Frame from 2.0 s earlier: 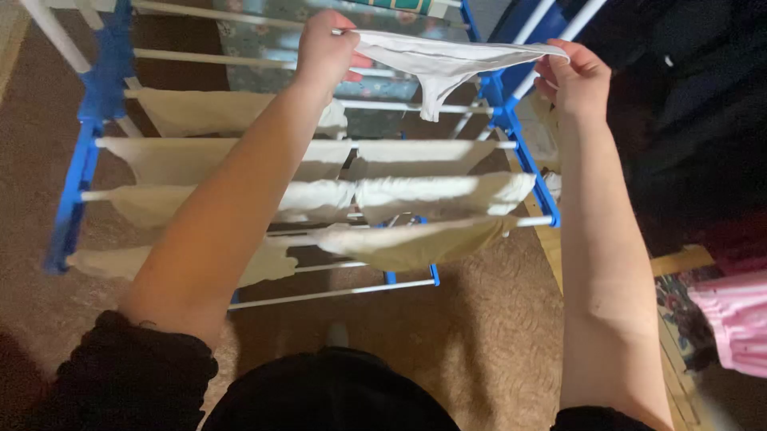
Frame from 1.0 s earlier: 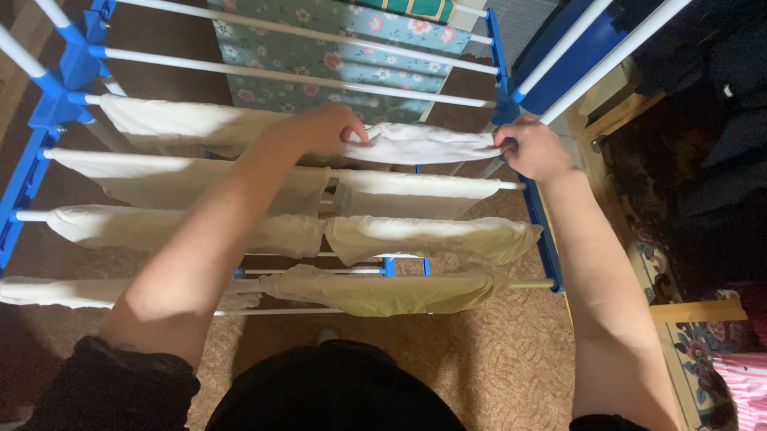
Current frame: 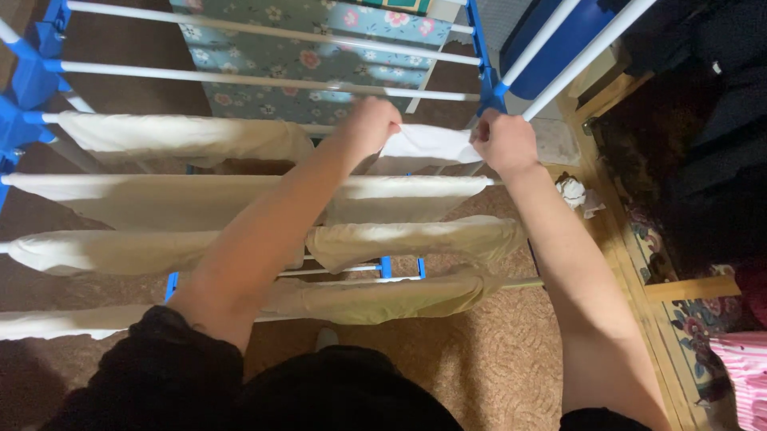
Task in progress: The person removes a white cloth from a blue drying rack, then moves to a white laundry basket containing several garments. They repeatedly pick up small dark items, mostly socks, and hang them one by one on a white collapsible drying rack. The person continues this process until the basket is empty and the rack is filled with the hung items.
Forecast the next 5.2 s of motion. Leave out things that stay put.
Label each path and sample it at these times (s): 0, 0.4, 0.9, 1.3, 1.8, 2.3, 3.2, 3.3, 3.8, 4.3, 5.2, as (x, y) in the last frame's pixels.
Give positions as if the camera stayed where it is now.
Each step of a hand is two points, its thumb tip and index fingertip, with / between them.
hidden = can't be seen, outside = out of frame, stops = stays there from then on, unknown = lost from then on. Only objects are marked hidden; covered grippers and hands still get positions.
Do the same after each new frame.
white underwear: (429, 144) (398, 129) (377, 149) (378, 147) (368, 146) (368, 146) hidden hidden hidden hidden hidden
left hand: (397, 128)/(400, 131) (355, 136)/(352, 129) (351, 137)/(344, 137) (344, 113)/(346, 115) (354, 117)/(352, 120) (370, 138)/(383, 127) (379, 190)/(392, 187) (378, 198)/(390, 197) (374, 251)/(381, 255) (372, 291)/(379, 295) outside
right hand: (478, 139)/(482, 137) (429, 86)/(435, 79) (391, 124)/(407, 139) (406, 114)/(409, 121) (415, 121)/(411, 121) (437, 139)/(432, 143) (449, 209)/(449, 213) (447, 218)/(447, 221) (435, 261)/(433, 262) (448, 311)/(446, 310) outside

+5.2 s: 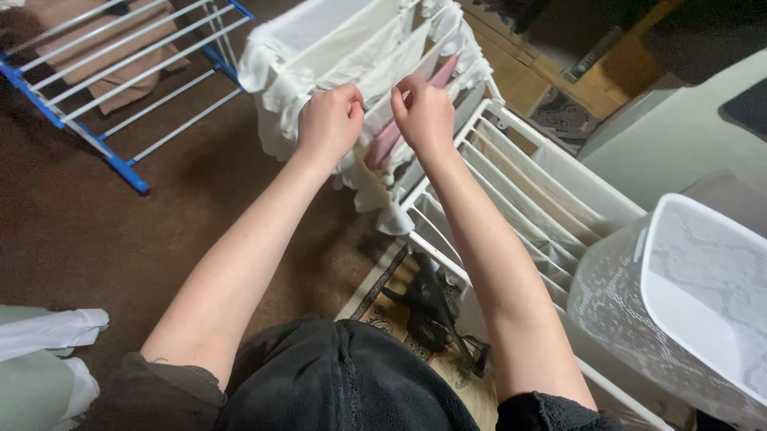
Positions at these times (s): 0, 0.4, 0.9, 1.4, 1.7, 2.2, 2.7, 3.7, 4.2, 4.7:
empty white laundry basket: (689, 305) (689, 305) (689, 305) (689, 305) (689, 305) (692, 298) (676, 286) (713, 324) outside (740, 353)
left hand: (349, 108)/(358, 109) (419, 155)/(423, 154) (472, 208)/(477, 208) (501, 242)/(510, 220) (517, 236)/(499, 219) (533, 265)/(515, 234) (503, 242)/(494, 222) (489, 247)/(481, 225) (507, 252)/(505, 221) (512, 236)/(520, 221)
right hand: (395, 92)/(398, 96) (453, 149)/(454, 152) (518, 201)/(520, 204) (541, 249)/(561, 246) (529, 268)/(557, 268) (529, 305)/(531, 284) (551, 302)/(539, 292) (545, 302)/(536, 303) (590, 317)/(592, 310) outside

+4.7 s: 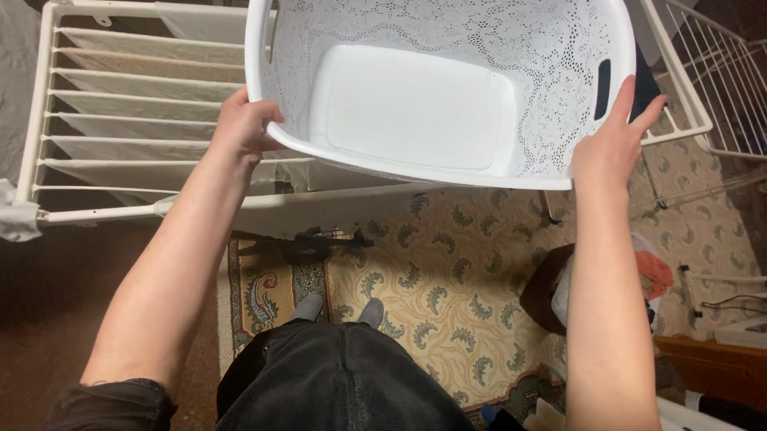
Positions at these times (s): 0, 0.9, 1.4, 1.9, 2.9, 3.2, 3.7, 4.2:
empty white laundry basket: (437, 84) (376, 56) (467, 118) (484, 164) (452, 196) (443, 202) (399, 189) (370, 193)
left hand: (276, 120)/(276, 100) (224, 138)/(222, 118) (332, 168)/(337, 152) (379, 183)/(383, 164) (382, 200)/(377, 191) (377, 198)/(375, 188) (351, 211)/(345, 206) (338, 220)/(329, 228)
right hand: (605, 155)/(632, 79) (547, 98)/(559, 46) (602, 191)/(619, 164) (583, 233)/(595, 224) (525, 237)/(535, 233) (510, 242)/(516, 241) (466, 194)/(466, 191) (433, 179)/(430, 175)

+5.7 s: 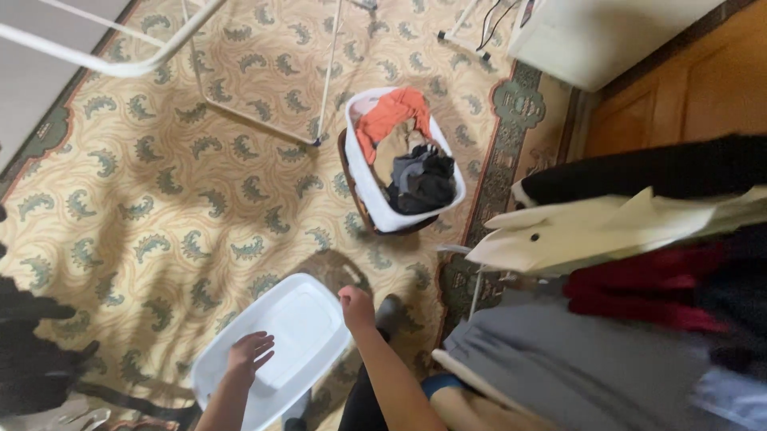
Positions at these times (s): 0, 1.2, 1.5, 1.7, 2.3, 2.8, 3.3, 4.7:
white laundry basket with clothes: (401, 158) (401, 158) (401, 158) (401, 158) (400, 164) (395, 176) (390, 184) (438, 52)
left hand: (263, 340)/(267, 334) (372, 223)/(376, 221) (369, 178)/(370, 177) (367, 170)/(364, 170) (381, 168)/(371, 175) (381, 161)/(361, 162) (358, 169)/(355, 173) (443, 69)/(440, 77)
right hand: (346, 293)/(339, 295) (443, 187)/(435, 187) (435, 147)/(429, 145) (428, 134)/(424, 133) (433, 136)/(447, 127) (432, 145)/(447, 145) (437, 158)/(440, 158) outside

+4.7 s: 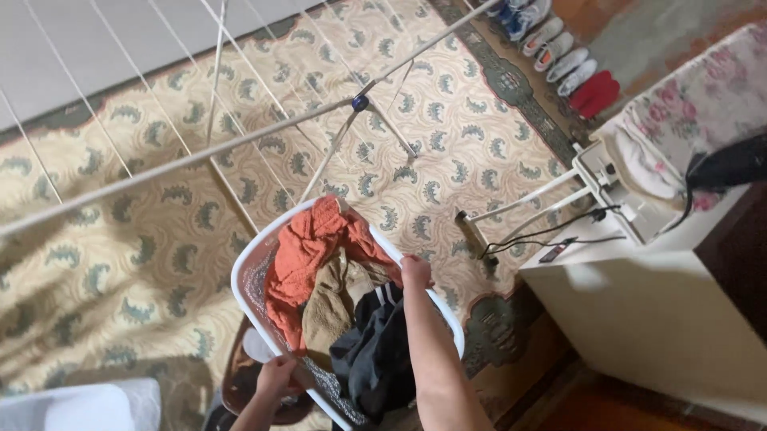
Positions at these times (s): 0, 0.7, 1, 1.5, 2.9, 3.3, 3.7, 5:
white laundry basket with clothes: (342, 311) (347, 324) (330, 347) (282, 369) (276, 352) (268, 359) stops
dark grey sock: hidden hidden hidden hidden (307, 356) (316, 348) (308, 351) (324, 329)
left hand: (297, 361)/(295, 362) (311, 389)/(313, 393) (293, 417)/(294, 421) outside (298, 405)/(291, 409) (309, 394)/(300, 394) (318, 376)/(302, 375) (327, 353)/(318, 350)
right hand: (405, 260)/(401, 255) (386, 258)/(387, 252) (361, 277)/(363, 270) (300, 299)/(295, 292) (308, 329)/(325, 312) (314, 329)/(329, 316) (312, 333)/(319, 323) (329, 331)/(328, 325)

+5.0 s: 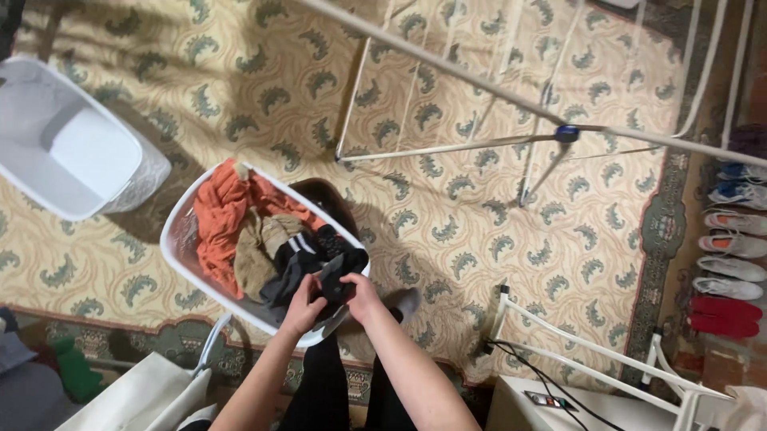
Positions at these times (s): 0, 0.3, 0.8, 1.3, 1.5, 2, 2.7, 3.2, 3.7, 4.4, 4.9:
dark grey sock: (339, 278) (394, 274) (546, 268) (690, 238) (744, 236) outside outside outside outside outside outside
left hand: (325, 300)/(320, 289) (388, 294)/(385, 274) (533, 284)/(518, 281) (662, 260)/(654, 254) (709, 254)/(700, 250) outside outside outside outside outside (730, 100)/(729, 92)
right hand: (339, 280)/(341, 272) (398, 276)/(394, 261) (566, 263)/(565, 246) (721, 231)/(732, 220) outside outside outside outside outside outside outside

